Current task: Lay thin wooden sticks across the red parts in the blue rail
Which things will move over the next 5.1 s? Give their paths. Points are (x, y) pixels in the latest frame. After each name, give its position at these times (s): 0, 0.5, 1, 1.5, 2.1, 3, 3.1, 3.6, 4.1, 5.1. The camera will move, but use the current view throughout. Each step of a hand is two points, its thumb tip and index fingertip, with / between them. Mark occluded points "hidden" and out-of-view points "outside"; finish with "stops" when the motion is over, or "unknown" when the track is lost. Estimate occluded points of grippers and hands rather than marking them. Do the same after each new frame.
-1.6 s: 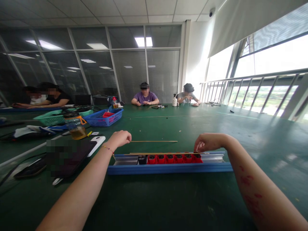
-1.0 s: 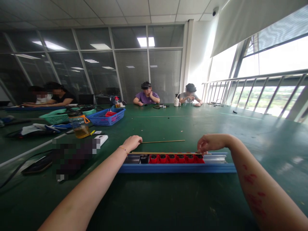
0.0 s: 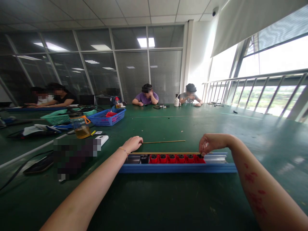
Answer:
thin wooden stick: (168, 153) (171, 151) (187, 140) (197, 137) (168, 141) (167, 144) stops
thin wooden stick: (169, 153) (169, 153) (169, 153) (169, 153) (169, 153) (169, 153) (169, 153) (169, 153) (171, 146) (174, 141)
right hand: (205, 157)/(201, 155) (206, 150)/(202, 151) (215, 129)/(212, 130) (224, 132)/(219, 133) (194, 141)/(190, 143) (192, 145)/(188, 145) (196, 147)/(193, 147) (196, 156)/(195, 155) (202, 139)/(203, 141) (199, 137)/(199, 138)

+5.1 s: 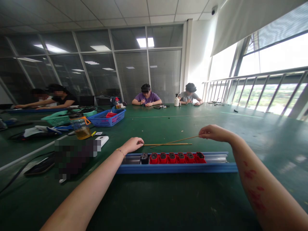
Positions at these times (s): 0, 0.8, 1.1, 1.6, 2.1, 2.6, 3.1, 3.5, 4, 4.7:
thin wooden stick: (166, 144) (163, 144) (164, 145) (165, 139) (171, 151) (170, 152) (170, 152) (169, 150) (162, 144) (148, 143)
thin wooden stick: (168, 144) (164, 145) (164, 146) (165, 139) (171, 151) stops
thin wooden stick: (175, 141) (164, 145) (164, 146) (165, 139) (171, 151) (170, 153) stops
left hand: (144, 144)/(144, 145) (143, 145)/(144, 146) (142, 146)/(144, 147) (140, 142)/(142, 143) (137, 153)/(144, 152) (137, 155)/(142, 148) (147, 153)/(145, 154) (146, 150)/(144, 151) (137, 139)/(134, 139) (126, 139)/(126, 139)
right hand: (200, 137)/(200, 138) (185, 145)/(180, 143) (187, 146)/(182, 145) (193, 139)/(188, 140) (205, 150)/(201, 151) (209, 156)/(199, 144) (190, 150)/(188, 151) (190, 154)/(188, 154) (191, 155)/(188, 152) (193, 154)/(190, 153)

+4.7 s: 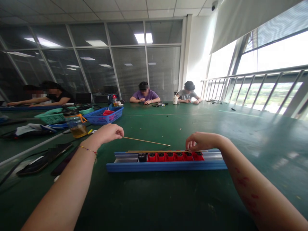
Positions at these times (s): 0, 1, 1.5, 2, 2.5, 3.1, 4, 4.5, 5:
thin wooden stick: (146, 141) (164, 143) stops
thin wooden stick: (167, 151) (167, 151) (167, 150) (173, 139) (190, 140) (162, 145) (157, 146) stops
thin wooden stick: (167, 151) (167, 151) (167, 151) (167, 151) (167, 151) (167, 151) (168, 151) (158, 147) (143, 144)
left hand: (123, 137)/(123, 138) (142, 143)/(143, 145) (141, 144)/(142, 145) (141, 144)/(141, 146) (141, 144)/(141, 145) (145, 141)/(143, 143) (137, 154)/(138, 152) (122, 142)/(123, 142) (105, 139)/(104, 137)
right hand: (191, 152)/(188, 151) (191, 148)/(192, 151) (190, 146)/(190, 149) (204, 130)/(204, 133) (215, 131)/(215, 133) (188, 141)/(185, 141) (181, 148)/(177, 146) stops

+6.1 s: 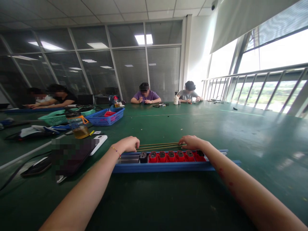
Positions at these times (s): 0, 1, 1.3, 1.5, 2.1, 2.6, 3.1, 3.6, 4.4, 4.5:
thin wooden stick: (161, 144) (162, 142) (164, 139) (166, 142) (168, 152) (169, 152) (169, 152) (168, 152) (153, 145) (150, 144)
thin wooden stick: (160, 146) (162, 143) (164, 139) (167, 143) (168, 152) stops
thin wooden stick: (160, 148) (162, 143) (164, 140) (167, 144) (168, 152) stops
left hand: (135, 152)/(137, 149) (140, 145)/(140, 145) (144, 142)/(144, 142) (146, 144)/(145, 145) (147, 152)/(146, 154) (143, 149)/(143, 149) (144, 151)/(144, 153) (144, 151)/(145, 153) (123, 139)/(123, 139) (119, 137)/(118, 138)
right hand: (183, 147)/(179, 145) (187, 144)/(183, 145) (187, 141)/(184, 141) (191, 145)/(188, 145) (191, 153)/(187, 153) (191, 148)/(189, 144) (186, 151)/(183, 151) (186, 152)/(184, 152) stops

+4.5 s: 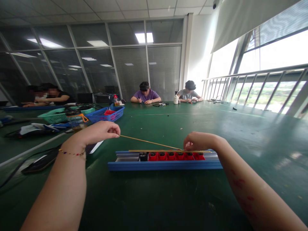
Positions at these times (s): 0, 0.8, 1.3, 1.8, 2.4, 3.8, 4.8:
thin wooden stick: (151, 142) (145, 141) (157, 140) stops
thin wooden stick: (168, 151) (168, 151) (162, 147) (166, 142) (183, 139) (157, 144) (158, 143)
thin wooden stick: (168, 151) (168, 151) (168, 151) (168, 151) (168, 151) (162, 154) (139, 139)
left hand: (120, 136)/(119, 136) (121, 138)/(122, 139) (135, 141)/(136, 142) (136, 143)/(139, 144) (136, 143)/(139, 144) (138, 148)/(137, 148) (106, 137)/(105, 137)
right hand: (187, 151)/(185, 151) (191, 150)/(185, 152) (192, 143)/(189, 146) (197, 134)/(193, 135) (209, 131)/(206, 132) (179, 146)/(175, 146) (183, 146)/(180, 146)

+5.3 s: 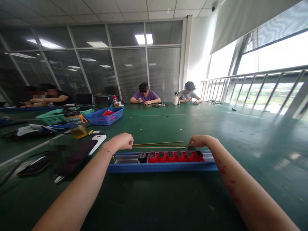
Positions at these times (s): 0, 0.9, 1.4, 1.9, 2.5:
thin wooden stick: (160, 142) (163, 145) (162, 139) (168, 143) (170, 150)
thin wooden stick: (160, 145) (163, 146) (161, 139) (167, 143) (170, 150)
thin wooden stick: (159, 147) (163, 147) (162, 140) (168, 144) (170, 150)
left hand: (130, 148)/(130, 149) (140, 147)/(144, 148) (142, 139)/(144, 140) (147, 143)/(150, 143) (148, 151)/(144, 150)
right hand: (191, 146)/(190, 148) (186, 148)/(179, 144) (182, 143)/(180, 143) (192, 144)/(187, 145) (198, 149)/(192, 148)

